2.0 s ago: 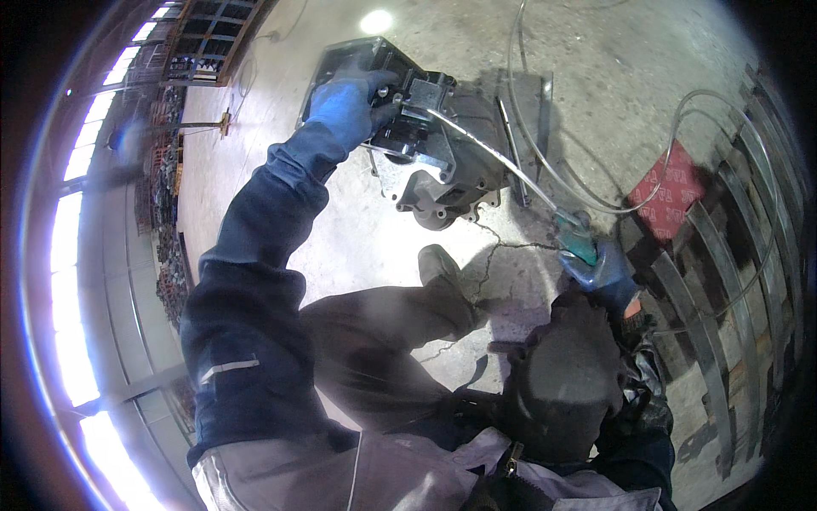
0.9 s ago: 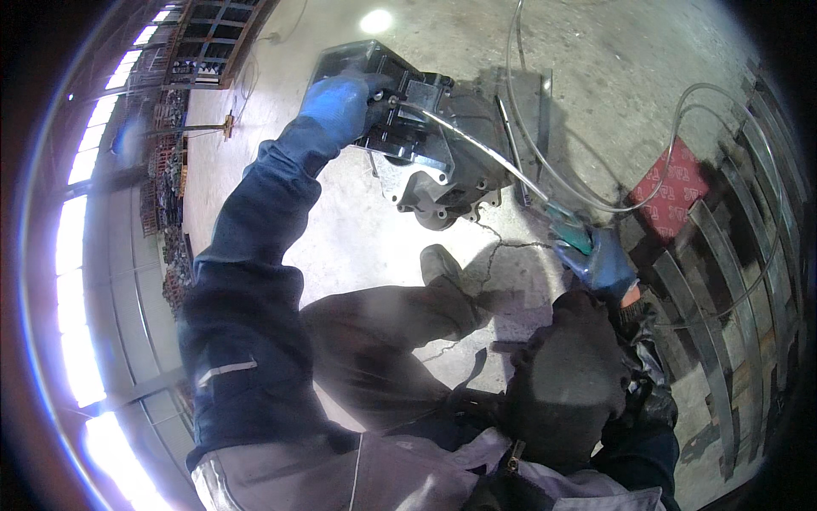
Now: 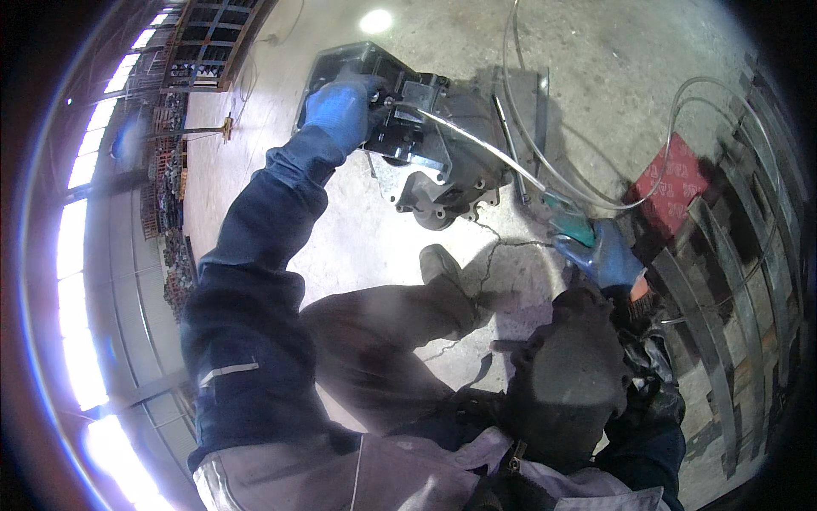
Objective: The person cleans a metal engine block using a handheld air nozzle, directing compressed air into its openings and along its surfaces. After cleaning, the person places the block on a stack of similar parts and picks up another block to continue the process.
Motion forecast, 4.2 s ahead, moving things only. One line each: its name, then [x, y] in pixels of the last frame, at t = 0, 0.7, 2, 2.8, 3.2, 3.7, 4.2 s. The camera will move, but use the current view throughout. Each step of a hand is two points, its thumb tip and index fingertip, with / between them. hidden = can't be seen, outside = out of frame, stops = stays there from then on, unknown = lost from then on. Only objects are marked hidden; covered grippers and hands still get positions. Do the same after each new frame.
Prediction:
green air blow gun with long metal nozzle: [564, 217] [564, 218] [573, 214] [582, 217] [584, 233] [582, 242] [590, 225]
left hand: [383, 105]/[382, 83] [385, 111]/[386, 86] [382, 105]/[380, 77] [392, 105]/[373, 93] [387, 114]/[375, 100] [370, 111]/[355, 95] [387, 86]/[362, 83]
right hand: [558, 242]/[571, 232] [559, 243]/[575, 228] [562, 243]/[570, 242] [571, 244]/[575, 234] [579, 258]/[586, 251] [574, 264]/[581, 257] [581, 246]/[588, 237]

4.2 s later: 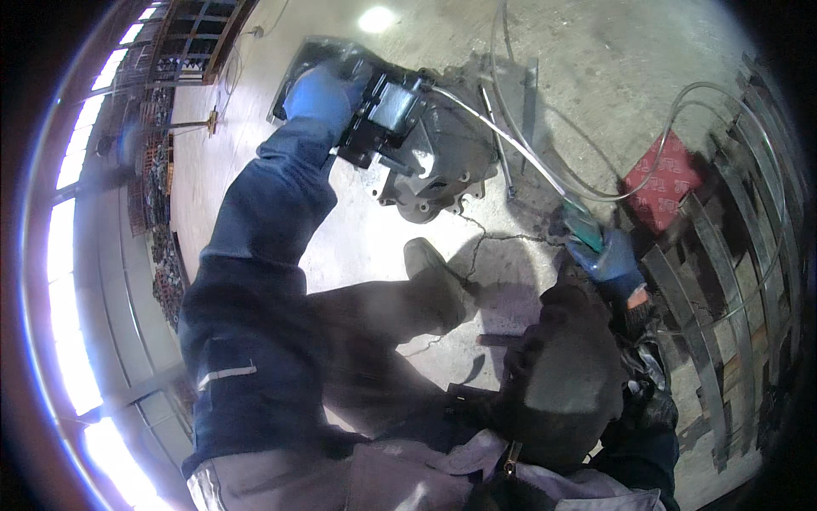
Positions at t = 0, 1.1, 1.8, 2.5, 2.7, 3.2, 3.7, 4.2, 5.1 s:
black metal engine block with machined flange: [364, 102] [371, 104] [366, 116] [364, 123] [366, 121] [365, 102] [367, 103] [355, 103] [357, 106]
green air blow gun with long metal nozzle: [578, 220] [566, 231] [565, 218] [562, 231] [560, 236] [580, 246] [570, 238] [578, 252] [587, 219]
left hand: [368, 77]/[344, 74] [374, 73]/[357, 85] [364, 106]/[348, 99] [372, 107]/[348, 95] [372, 101]/[344, 98] [369, 142]/[363, 126] [359, 146]/[357, 133] [318, 120]/[325, 113] [344, 95]/[345, 99]
right hand: [569, 242]/[576, 232] [564, 249]/[574, 242] [562, 239]/[572, 234] [556, 256]/[567, 247] [553, 260]/[565, 250] [576, 270]/[582, 260] [567, 258]/[579, 245] [570, 268]/[570, 252] [587, 251]/[589, 240]

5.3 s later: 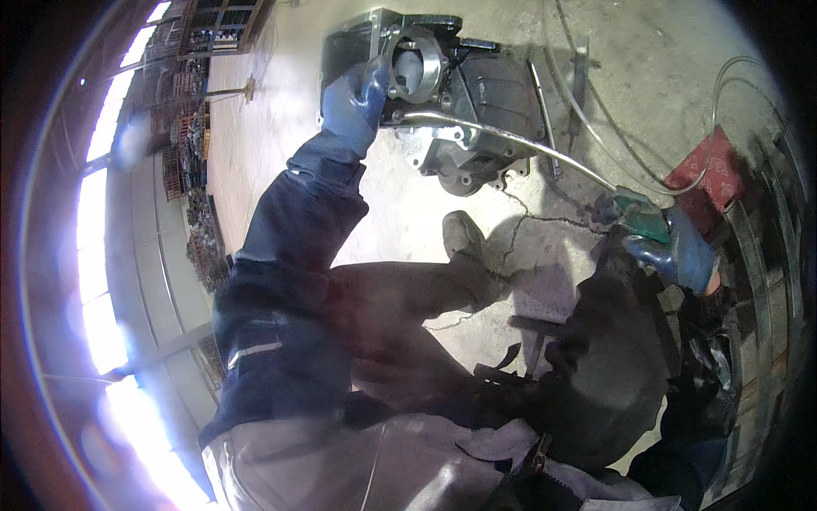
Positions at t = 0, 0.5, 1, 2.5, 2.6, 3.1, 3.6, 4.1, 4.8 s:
black metal engine block with machined flange: [398, 79] [398, 80] [393, 77] [400, 81] [400, 79] [410, 75] [410, 80] [414, 80] [415, 75]
green air blow gun with long metal nozzle: [636, 211] [637, 226] [631, 249] [611, 174] [608, 171] [617, 171] [618, 175] [616, 179] [609, 187]
left hand: [383, 69]/[381, 70] [380, 69]/[377, 66] [360, 66]/[359, 65] [364, 69]/[369, 73] [363, 70]/[369, 75] [393, 47]/[371, 18] [395, 36]/[390, 11] [394, 43]/[409, 24] [391, 86]/[371, 42]
right hand: [630, 246]/[631, 234] [629, 262]/[631, 236] [625, 277]/[621, 261] [611, 204]/[626, 178] [611, 205]/[625, 175] [613, 201]/[624, 183] [614, 203]/[620, 194] [611, 203]/[615, 195] [606, 217]/[614, 206]

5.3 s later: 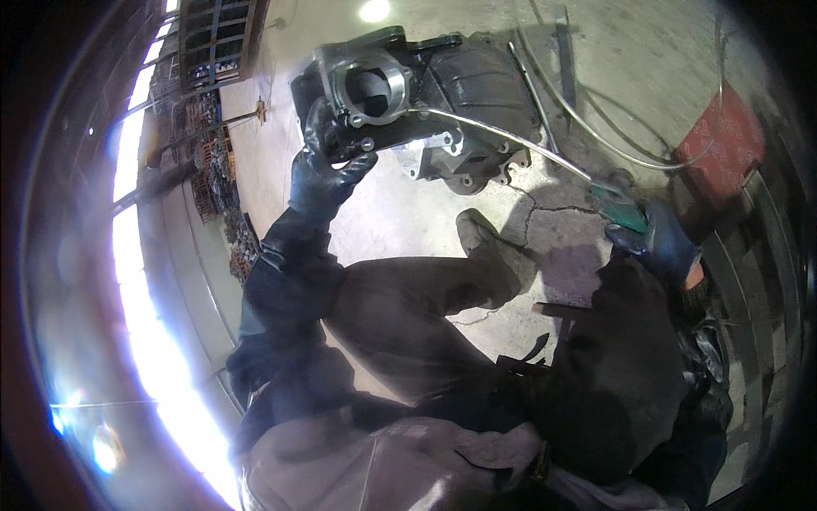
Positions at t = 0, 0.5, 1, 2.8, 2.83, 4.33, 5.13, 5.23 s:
black metal engine block with machined flange: [377, 100] [369, 101] [375, 102] [364, 93] [364, 93] [378, 76] [366, 68] [370, 67]
green air blow gun with long metal nozzle: [615, 204] [623, 202] [637, 196] [657, 117] [641, 55] stops
left hand: [373, 154]/[324, 103] [375, 157]/[340, 110] [360, 168]/[343, 137] [275, 285]/[282, 271] [272, 293]/[278, 279] [401, 123]/[413, 135] [356, 3]/[384, 13] [370, 2]/[397, 19]
right hand: [608, 230]/[622, 213] [615, 238]/[624, 211] [626, 222]/[633, 211] [428, 20]/[452, 0] [373, 28]/[395, 7] [392, 113]/[441, 78] outside/[449, 7] outside/[443, 6]

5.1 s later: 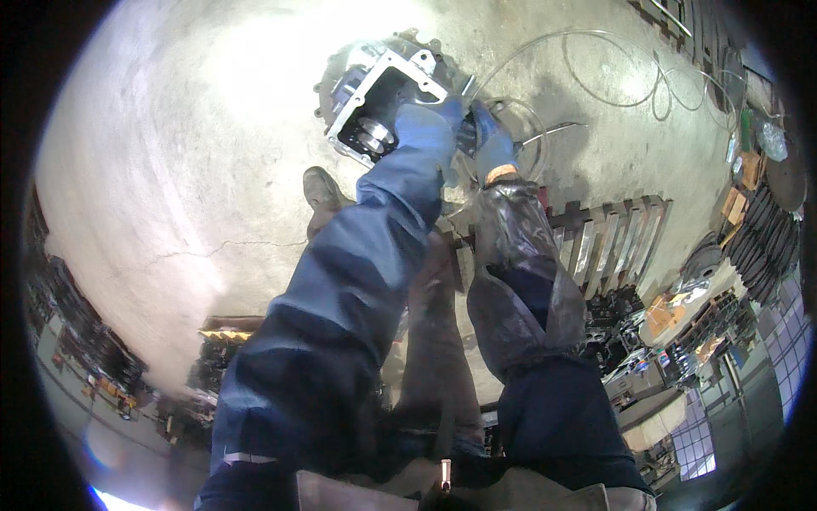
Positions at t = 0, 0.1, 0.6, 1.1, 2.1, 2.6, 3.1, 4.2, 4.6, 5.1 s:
black metal engine block with machined flange: [389, 105] [391, 106] [397, 122] [351, 213] [149, 420] [160, 435] [165, 441] [263, 450] [265, 422] [263, 413]
left hand: [455, 87]/[447, 92] [457, 90]/[442, 94] [435, 123]/[428, 114] [347, 260]/[348, 238] [146, 444]/[153, 429] [160, 445]/[164, 438] [170, 452]/[172, 446] [260, 439]/[262, 436] [262, 415]/[262, 411] [261, 414]/[261, 409]
right hand: [478, 104]/[466, 108] [476, 103]/[465, 106] [464, 155]/[455, 151] [436, 187]/[439, 171] [134, 401]/[128, 386] [139, 417]/[136, 408] [148, 423]/[140, 412] [248, 449]/[251, 453] [258, 421]/[258, 421] [253, 405]/[251, 403]

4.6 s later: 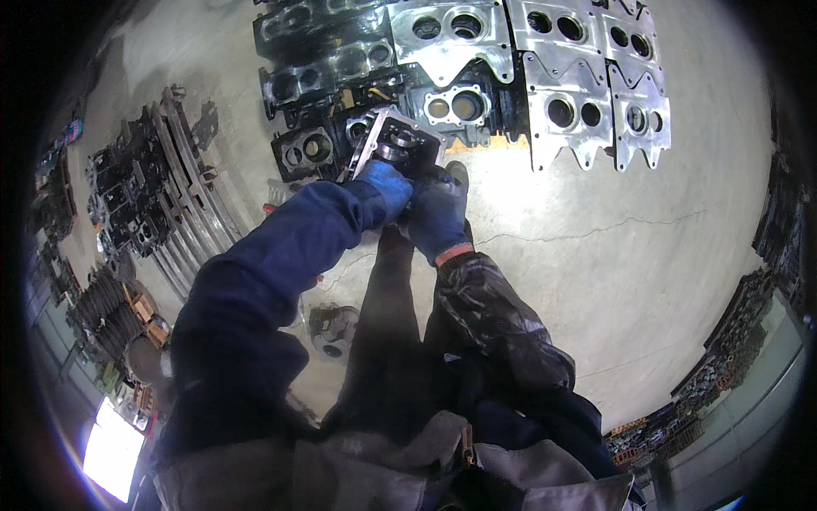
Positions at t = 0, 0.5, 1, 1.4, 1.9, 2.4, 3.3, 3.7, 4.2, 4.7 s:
black metal engine block with machined flange: [402, 153] [418, 135] [397, 157] [406, 152] [409, 157] [448, 146] [447, 142] [446, 136] stops
left hand: [394, 200]/[398, 199] [406, 177]/[410, 169] [401, 167]/[370, 135] [396, 167]/[366, 175] [391, 180]/[366, 187] [426, 156]/[393, 157] [422, 147]/[393, 143] [423, 149]/[385, 141] [428, 153]/[408, 142] [404, 137]/[398, 127]
right hand: [403, 205]/[408, 191] [428, 177]/[437, 168] [446, 156]/[454, 161] [453, 166]/[449, 163] [462, 179]/[459, 174] [493, 160]/[494, 166] [501, 190]/[503, 186] [482, 157]/[460, 175] [479, 158]/[460, 183] [489, 172]/[472, 171]

